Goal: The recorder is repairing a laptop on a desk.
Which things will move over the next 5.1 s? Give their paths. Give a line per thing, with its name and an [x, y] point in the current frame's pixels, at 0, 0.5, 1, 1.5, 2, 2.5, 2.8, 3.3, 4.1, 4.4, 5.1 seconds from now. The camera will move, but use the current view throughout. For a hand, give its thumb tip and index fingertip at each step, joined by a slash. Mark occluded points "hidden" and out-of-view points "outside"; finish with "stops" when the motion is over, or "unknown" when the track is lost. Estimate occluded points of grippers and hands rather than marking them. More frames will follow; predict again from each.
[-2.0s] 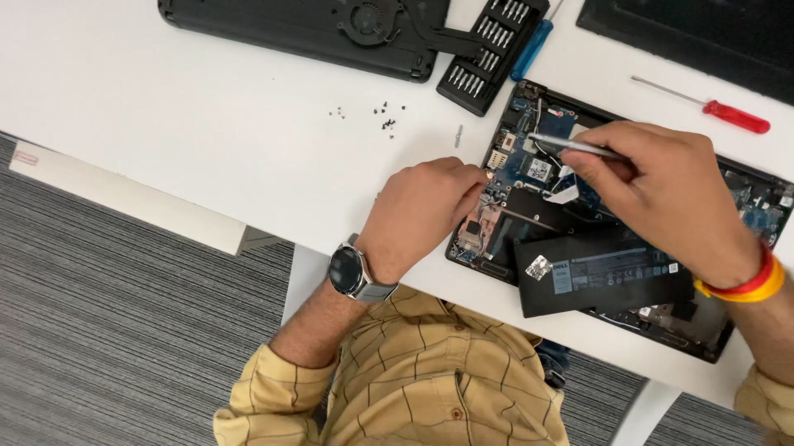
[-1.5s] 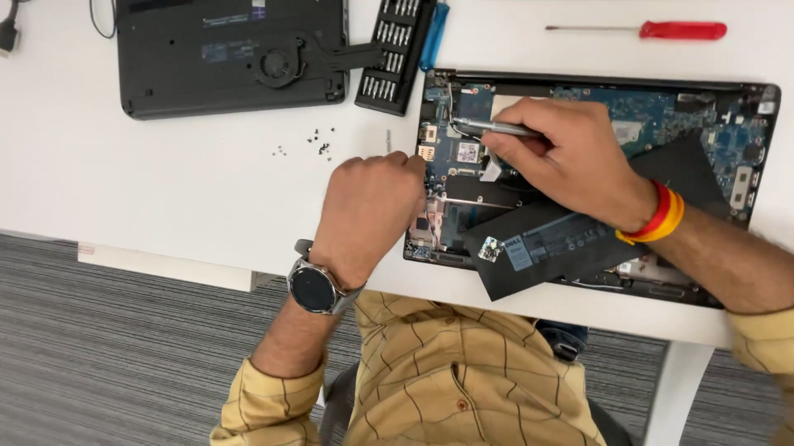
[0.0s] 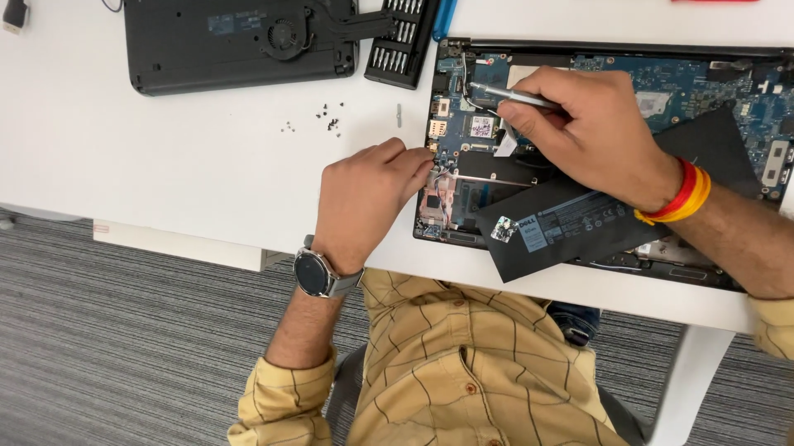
silver precision screwdriver: [519, 97] [521, 100] [521, 102] [522, 104] [523, 104] [522, 104] [522, 106] [520, 103] [517, 110] [521, 108] [545, 66]
left hand: [428, 168]/[423, 159] [426, 157]/[413, 158] [423, 157]/[416, 152] [423, 152]/[407, 145] [415, 161]/[415, 163] [428, 166]/[422, 154] [428, 162]/[414, 158] [420, 176]/[426, 160] [427, 175]/[419, 155] [427, 170]/[420, 154] [449, 175]/[452, 161]
right hand: [504, 113]/[512, 100] [506, 118]/[516, 107] [507, 121]/[520, 107] [510, 122]/[521, 108] [510, 123]/[523, 109] [508, 124]/[521, 110] [509, 127]/[522, 110] [508, 120]/[518, 107] [504, 130]/[517, 115] [508, 127]/[520, 113] [566, 111]/[566, 119]

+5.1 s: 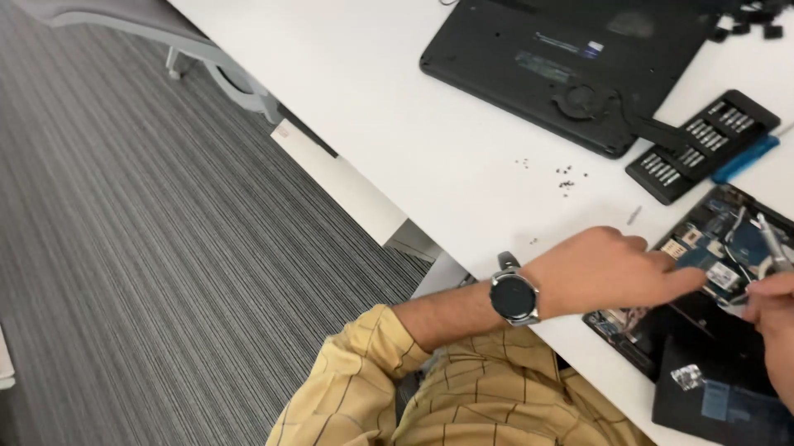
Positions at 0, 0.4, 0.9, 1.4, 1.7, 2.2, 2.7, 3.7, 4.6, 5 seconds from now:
silver precision screwdriver: [772, 243] [753, 291] [757, 283] outside outside [730, 311] [725, 304] [703, 285] [691, 292] [677, 297]
left hand: [660, 282]/[676, 274] [660, 283]/[714, 281] [668, 278]/[690, 273] [657, 306]/[662, 302] [621, 274]/[633, 265] [649, 296]/[637, 269] [654, 293]/[641, 275] [679, 297]/[679, 281] [699, 310]/[706, 280] [703, 317]/[702, 288]
right hand: [767, 295]/[758, 301] [745, 302]/[728, 303] [778, 310]/[757, 317] [789, 343]/[792, 316] [744, 348]/[758, 324] [692, 308]/[701, 294] [684, 306]/[696, 291] [688, 307]/[704, 280] [722, 311]/[732, 288] [723, 336]/[734, 311]

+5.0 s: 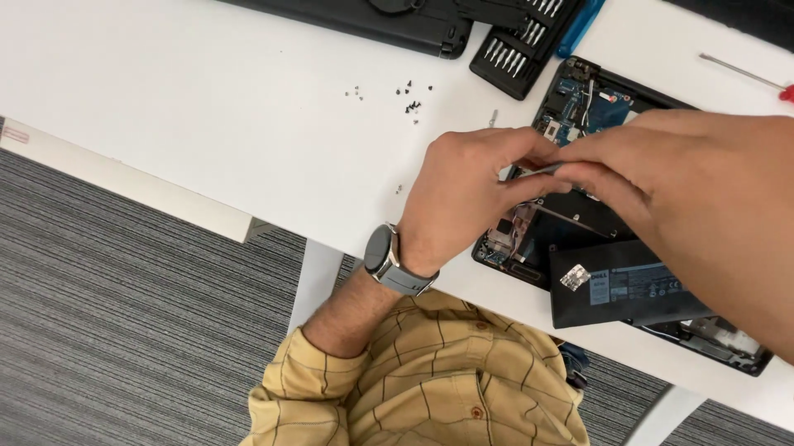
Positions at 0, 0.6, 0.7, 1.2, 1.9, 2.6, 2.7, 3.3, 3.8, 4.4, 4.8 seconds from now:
silver precision screwdriver: [538, 171] [539, 171] [549, 176] [652, 149] [707, 114] [694, 114] [693, 117] [671, 134] [664, 136] [645, 137] [642, 142]
left hand: [565, 184]/[558, 154] [555, 186]/[548, 153] [545, 188]/[551, 146] [506, 177]/[509, 175] [504, 169]/[504, 165] [517, 177]/[523, 162] [508, 177]/[509, 171] [498, 171]/[503, 165] [518, 179]/[521, 167] [503, 179]/[516, 161] [512, 171]/[507, 163]
right hand: [584, 194]/[586, 163] [563, 191]/[568, 159] [568, 200]/[569, 180] [641, 146]/[671, 117] [706, 111]/[739, 103] [685, 105]/[720, 107] [688, 111]/[718, 108] [657, 128]/[701, 114] [646, 128]/[694, 113] [628, 138]/[654, 133] [622, 139]/[652, 134]

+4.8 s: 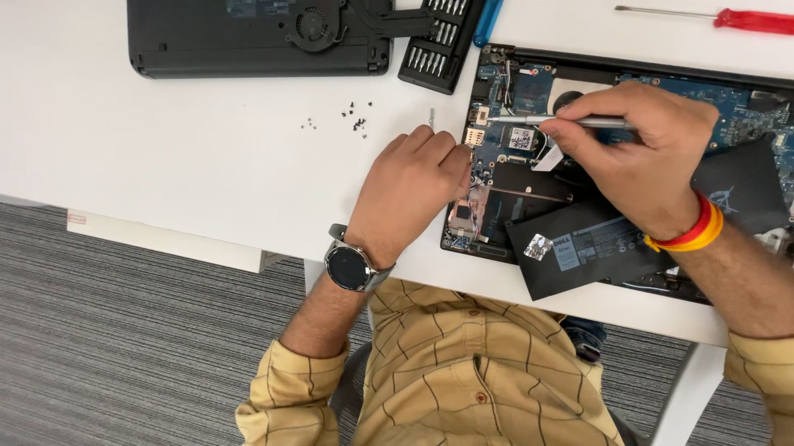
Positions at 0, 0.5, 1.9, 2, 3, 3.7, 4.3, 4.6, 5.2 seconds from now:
silver precision screwdriver: [562, 120] [566, 121] [565, 128] [564, 127] [656, 52] [646, 55] [612, 93] stops
left hand: [460, 170]/[453, 164] [455, 179]/[454, 166] [444, 179]/[449, 170] [444, 179]/[448, 169] [466, 173]/[460, 163] [469, 165]/[455, 158] [467, 175]/[466, 159] [464, 169]/[458, 158] [462, 169]/[452, 161]
right hand: [544, 121]/[568, 111] [547, 122]/[572, 112] [549, 126]/[572, 117] [548, 126]/[571, 117] [668, 47]/[653, 57] [650, 52]/[640, 58] [603, 93]/[615, 87] stops

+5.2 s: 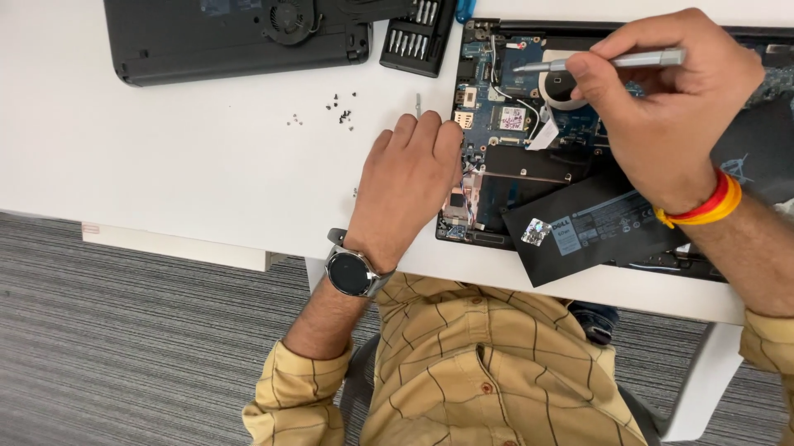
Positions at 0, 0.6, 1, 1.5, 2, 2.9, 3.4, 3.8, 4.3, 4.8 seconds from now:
silver precision screwdriver: [599, 62] [600, 66] [596, 69] [594, 67] [595, 68] [568, 186] [462, 164] [456, 172] [458, 167] [486, 121]
left hand: [452, 154]/[440, 147] [446, 170]/[453, 145] [453, 163]/[448, 148] [459, 153]/[445, 152] [432, 170]/[448, 144] [455, 158]/[444, 151] [440, 158]/[428, 132] [439, 160]/[429, 140] [443, 156]/[429, 143] [443, 156]/[445, 141]
right hand: [591, 63]/[606, 51] [586, 59]/[603, 55] [583, 60]/[602, 54] [580, 62]/[600, 55] [581, 63]/[600, 54] [517, 188]/[552, 153] [471, 165]/[464, 145] [479, 163]/[463, 149] [465, 186]/[467, 149] [482, 136]/[472, 106]

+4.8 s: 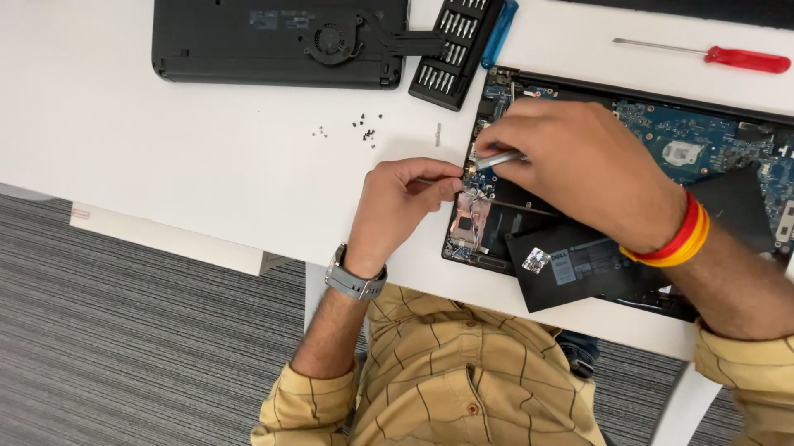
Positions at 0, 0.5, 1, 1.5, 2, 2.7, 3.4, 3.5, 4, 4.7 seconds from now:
silver precision screwdriver: [500, 159] [496, 168] [575, 219] [581, 231] [585, 222] [586, 224] [542, 281] [547, 272] [578, 272] [580, 276]
tiny black screw: hidden hidden [366, 155] [370, 171] [370, 165] hidden hidden hidden hidden hidden
left hand: [457, 185]/[460, 172] [457, 186]/[452, 181] [361, 166]/[360, 152] [336, 197]/[335, 177] [364, 172]/[362, 167] [364, 158]/[364, 144] [375, 184]/[370, 174] [381, 178]/[372, 170] [378, 162]/[368, 163] [367, 156]/[364, 148]
right hand: [496, 171]/[489, 144] [493, 177]/[482, 151] [563, 214]/[558, 189] [564, 215]/[558, 190] [569, 206]/[561, 184] [566, 209]/[562, 190] [538, 288]/[525, 257] [538, 275]/[529, 251] [559, 274]/[560, 256] [559, 278]/[560, 258]

